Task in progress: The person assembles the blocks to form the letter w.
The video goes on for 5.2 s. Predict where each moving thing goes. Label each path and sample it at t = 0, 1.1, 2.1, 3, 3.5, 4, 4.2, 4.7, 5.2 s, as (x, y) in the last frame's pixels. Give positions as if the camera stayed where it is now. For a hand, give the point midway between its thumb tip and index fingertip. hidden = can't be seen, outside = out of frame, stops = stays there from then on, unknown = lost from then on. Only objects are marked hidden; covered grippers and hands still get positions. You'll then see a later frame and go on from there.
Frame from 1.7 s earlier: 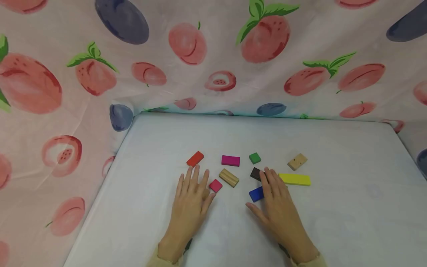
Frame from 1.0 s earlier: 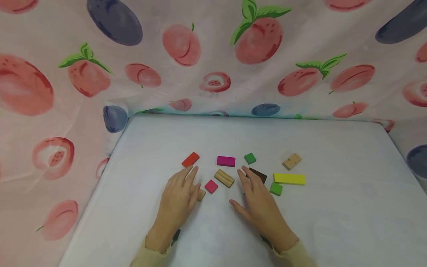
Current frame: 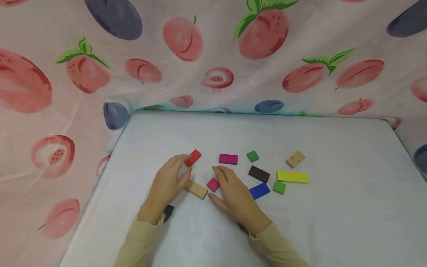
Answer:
long plain wooden block: (195, 189) (195, 189) (191, 185) (194, 183) (194, 183) (194, 180) (194, 180) (194, 177) (195, 177)
left hand: (192, 163) (193, 154) (197, 154) (198, 157) (197, 156) stops
right hand: (212, 181) (197, 185) (194, 188) (194, 188) (194, 188) (194, 188) (194, 187) (194, 184) (193, 182)

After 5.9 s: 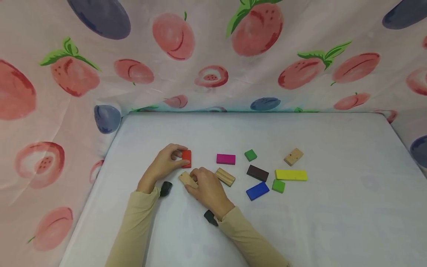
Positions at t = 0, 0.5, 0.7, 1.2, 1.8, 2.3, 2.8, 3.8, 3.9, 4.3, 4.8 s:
right hand: (190, 182) (189, 181) (189, 181) (189, 181) (191, 179) (191, 178) (191, 179) (191, 175) stops

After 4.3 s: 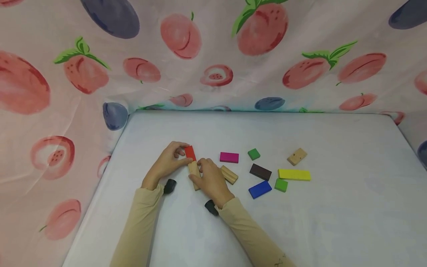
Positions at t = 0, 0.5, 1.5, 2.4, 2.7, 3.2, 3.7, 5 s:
left hand: (192, 154) (193, 153) (192, 153) (192, 155) (193, 158) (194, 166) (198, 169) (198, 169)
right hand: (195, 171) (195, 170) (195, 170) (198, 169) (202, 173) (209, 180) (215, 186) (218, 188)

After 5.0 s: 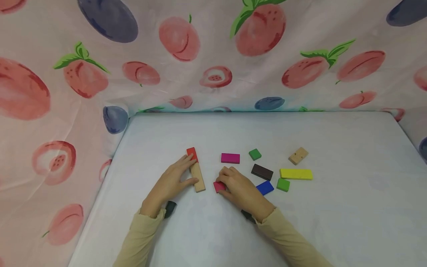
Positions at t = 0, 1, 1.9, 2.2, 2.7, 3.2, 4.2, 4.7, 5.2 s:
small pink square block: (220, 187) (213, 192) (210, 194) stops
right hand: (219, 189) (213, 193) (210, 196) (209, 195) (210, 196) (209, 196) (218, 182) (225, 176) (226, 175)

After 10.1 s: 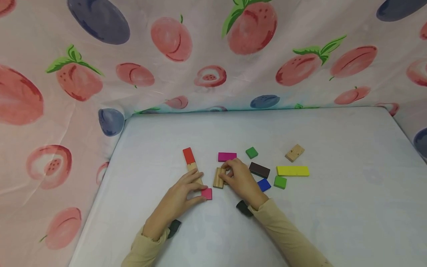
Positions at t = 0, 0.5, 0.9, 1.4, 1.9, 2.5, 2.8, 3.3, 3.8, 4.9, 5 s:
right hand: (221, 173) (219, 174) (218, 174) (218, 174) (219, 172) (222, 166) (223, 161) (224, 155) stops

